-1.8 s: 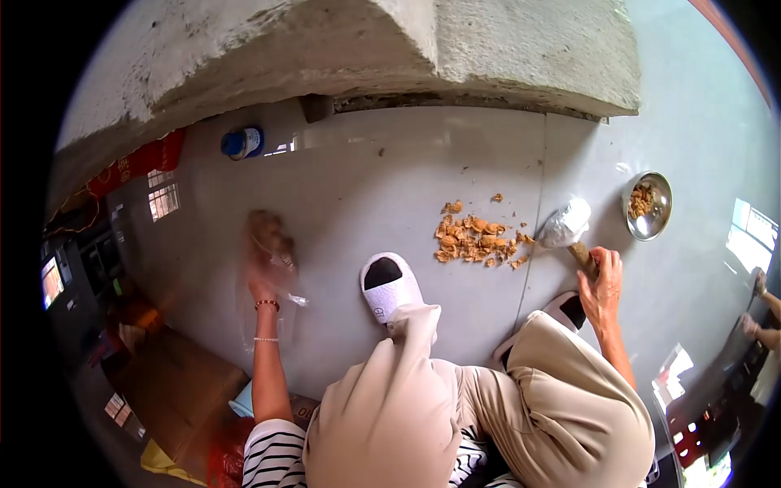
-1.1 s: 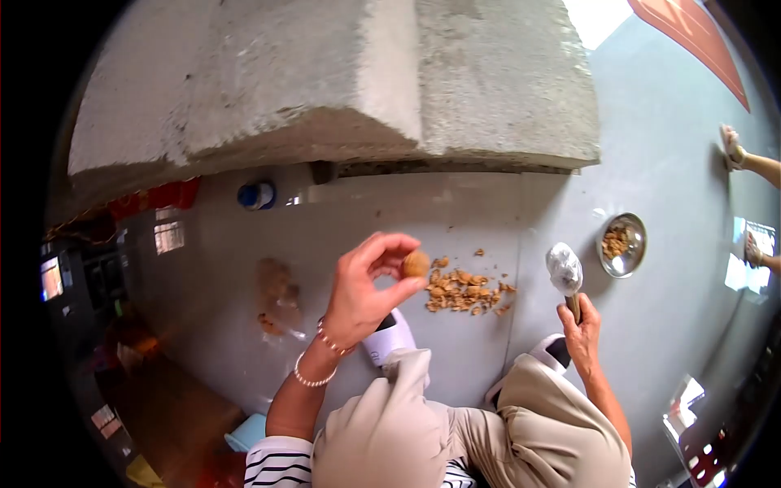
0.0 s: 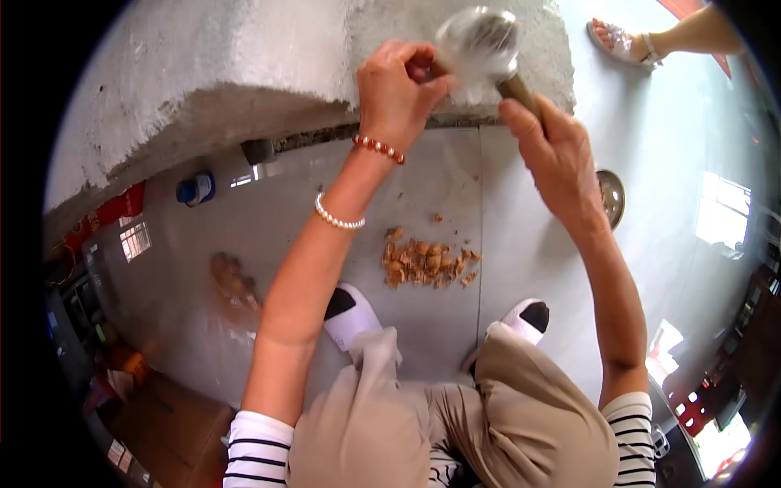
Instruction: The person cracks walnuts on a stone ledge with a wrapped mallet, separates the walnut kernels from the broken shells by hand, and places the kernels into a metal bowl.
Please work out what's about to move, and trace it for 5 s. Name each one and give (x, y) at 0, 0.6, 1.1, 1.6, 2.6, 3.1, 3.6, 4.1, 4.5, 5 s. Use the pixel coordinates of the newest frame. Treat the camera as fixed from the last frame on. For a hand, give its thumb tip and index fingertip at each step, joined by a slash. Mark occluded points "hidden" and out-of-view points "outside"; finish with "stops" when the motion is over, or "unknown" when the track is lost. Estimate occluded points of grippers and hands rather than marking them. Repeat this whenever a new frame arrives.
wooden-handled mallet with plastic-wrapped head: (494, 61) (538, 64) (540, 89) (529, 70) (535, 198) (525, 239) stops
walnut in shell: (437, 67) (444, 68) (442, 69) (442, 77) (438, 76) (437, 262) (442, 271) (447, 272) (447, 277) (439, 277)
left hand: (452, 80)/(433, 59) (454, 80)/(436, 57) (450, 83)/(452, 57) (442, 92)/(434, 67) (445, 95)/(434, 71) (433, 274)/(436, 252) (437, 275)/(441, 261) (434, 277)/(443, 259) (434, 269)/(441, 265) (437, 272)/(441, 267)
right hand: (501, 104)/(521, 134) (535, 111)/(542, 152) (542, 126)/(538, 162) (515, 120)/(521, 153) (530, 228)/(548, 235) (520, 260)/(539, 242) (454, 276)/(450, 261) (465, 264)/(451, 257) (460, 269)/(449, 262) (450, 285)/(448, 269)

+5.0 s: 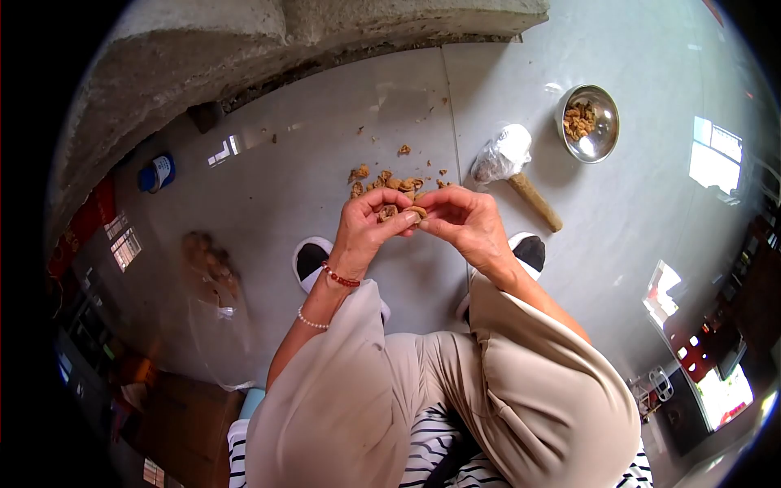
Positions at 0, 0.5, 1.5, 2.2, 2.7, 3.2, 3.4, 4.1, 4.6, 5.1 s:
left hand: (406, 208)/(411, 202) (398, 200)/(407, 198) (406, 213)/(409, 207) (405, 204)/(413, 204) (398, 196)/(409, 191) (405, 202)/(413, 200) (403, 202)/(415, 201) (395, 194)/(409, 198) (412, 212)/(419, 201) (410, 214)/(418, 206)
right hand: (424, 222)/(420, 204) (427, 218)/(431, 195) (427, 216)/(420, 209) (434, 206)/(424, 201) (442, 196)/(430, 187) (425, 224)/(422, 203) (427, 222)/(422, 207) (437, 208)/(427, 196) (432, 212)/(426, 197) (433, 223)/(429, 206)

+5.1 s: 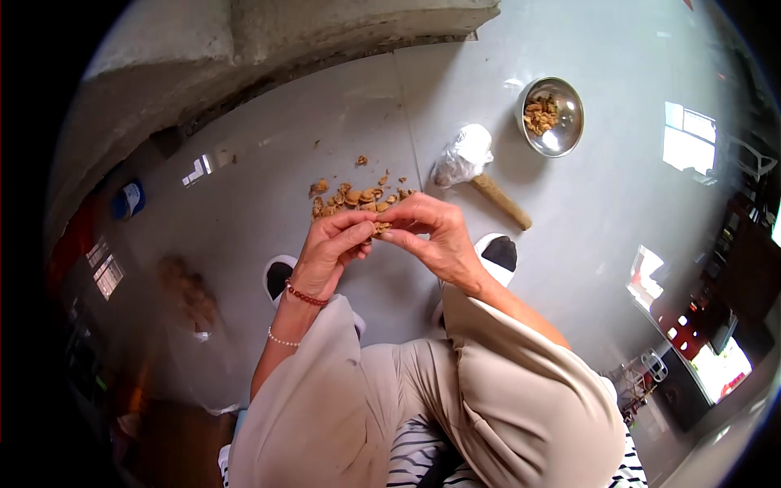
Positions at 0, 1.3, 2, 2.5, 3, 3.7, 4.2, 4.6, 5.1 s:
walnut in shell: (381, 227) (372, 219) (378, 227) (369, 229) (376, 226) (367, 229) (365, 232) (367, 224) (369, 225)
left hand: (368, 226)/(376, 217) (358, 214)/(374, 211) (368, 222)/(380, 210) (374, 235)/(375, 216) (373, 229)/(376, 213) (378, 234)/(376, 213) (380, 238)/(381, 220) (382, 229)/(382, 208) (373, 225)/(378, 211)
right hand: (391, 233)/(386, 217) (385, 227)/(393, 216) (395, 227)/(392, 216) (394, 231)/(387, 222) (396, 217)/(393, 208) (392, 228)/(387, 219) (389, 233)/(387, 222) (396, 222)/(394, 213) (386, 231)/(385, 214)

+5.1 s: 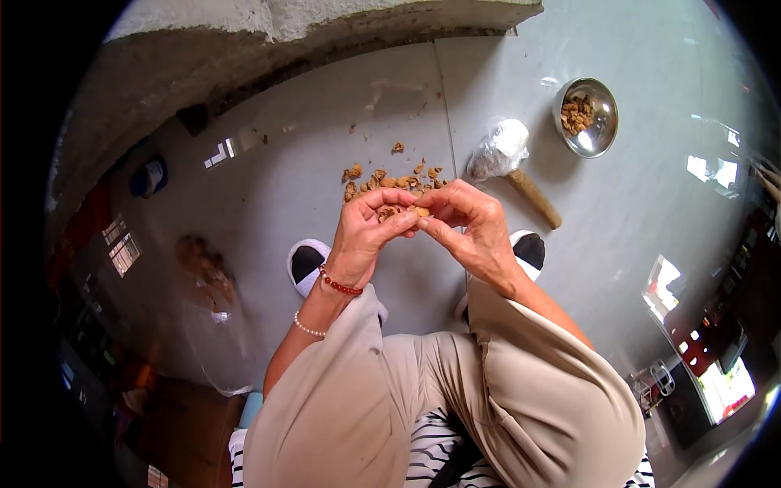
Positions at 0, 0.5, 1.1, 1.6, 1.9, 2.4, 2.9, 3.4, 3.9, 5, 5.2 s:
walnut in shell: (405, 212) (407, 219) (413, 210) (411, 206) (417, 218) (420, 231) (415, 223) (418, 216) (416, 215) (400, 213) (400, 212)
left hand: (410, 213)/(415, 200) (414, 220)/(418, 210) (402, 207)/(409, 201) (394, 203)/(405, 195) (405, 213)/(415, 205) (412, 218)/(424, 210) (408, 213)/(414, 209) (410, 212)/(416, 204) (406, 208)/(407, 204) (391, 200)/(393, 197) (390, 199)/(392, 197)
right hand: (422, 219)/(422, 202) (426, 224)/(427, 214) (428, 219)/(426, 203) (437, 226)/(435, 201) (428, 228)/(421, 205) (444, 209)/(436, 203) (592, 136)/(588, 136) (427, 224)/(432, 210) (443, 205)/(442, 205) (483, 255)/(480, 235) (506, 303)/(491, 287)

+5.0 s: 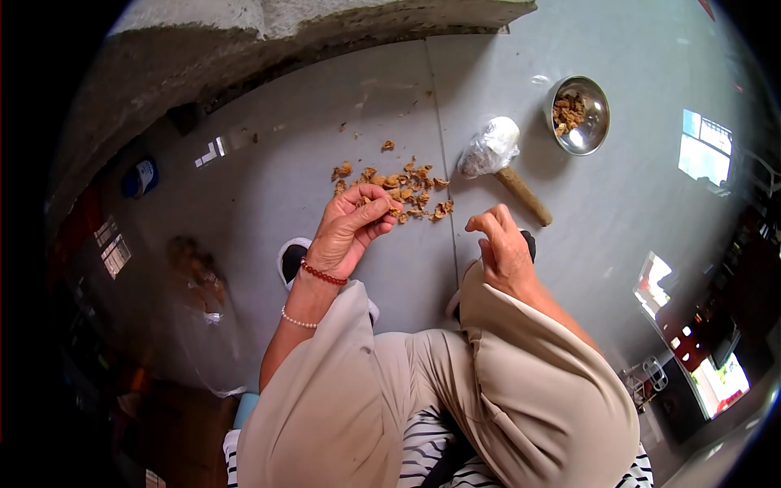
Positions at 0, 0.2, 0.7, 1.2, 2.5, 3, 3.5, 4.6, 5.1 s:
walnut in shell: (390, 211) (390, 210) (396, 215) (387, 211) (408, 186) (414, 181) (411, 183) (420, 190) (414, 187)
left hand: (381, 199)/(384, 196) (380, 198)/(383, 195) (406, 212)/(406, 210) (369, 176)/(410, 192) (398, 174)/(421, 169) (401, 167)/(423, 162) (399, 171)/(418, 163) (413, 184)/(425, 175) (414, 187)/(418, 174)
right hand: (473, 253)/(470, 233) (498, 300)/(482, 284) (429, 241)/(431, 206) (471, 188)/(473, 178) (418, 195)/(416, 180) (440, 188)/(432, 173) (445, 202)/(439, 180) (427, 201)/(428, 180) (428, 202)/(430, 182)

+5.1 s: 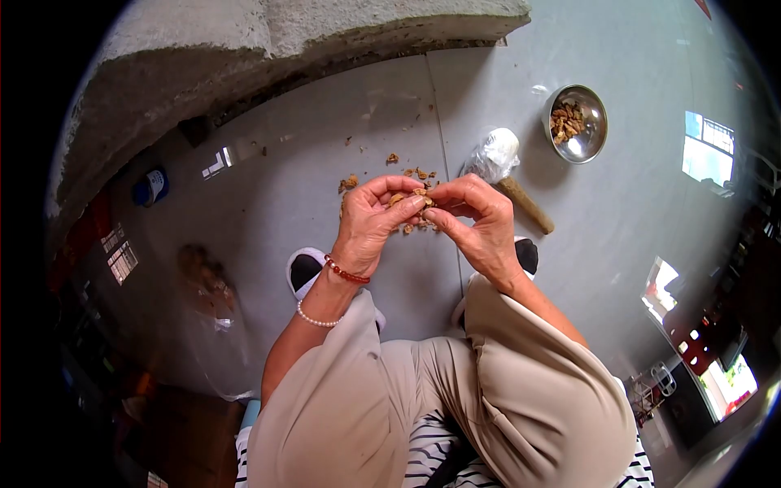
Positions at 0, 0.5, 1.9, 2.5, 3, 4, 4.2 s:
walnut in shell: (417, 199) (417, 201) (417, 197) (405, 216) (398, 206) hidden hidden
walnut kernel piece: hidden hidden hidden (428, 197) (524, 149) hidden hidden
walnut kernel piece: hidden hidden hidden hidden hidden (426, 204) (451, 196)
left hand: (417, 199)/(421, 186) (420, 203)/(420, 189) (398, 191)/(400, 190) (410, 195)/(418, 190) (392, 183)/(412, 181) (397, 181)/(413, 174) (410, 196)/(407, 152)
right hand: (430, 213)/(432, 194) (432, 212)/(434, 198) (429, 220)/(431, 214) (432, 205)/(433, 191) (526, 155)/(529, 151) (432, 205)/(431, 203) (458, 197)/(454, 199)

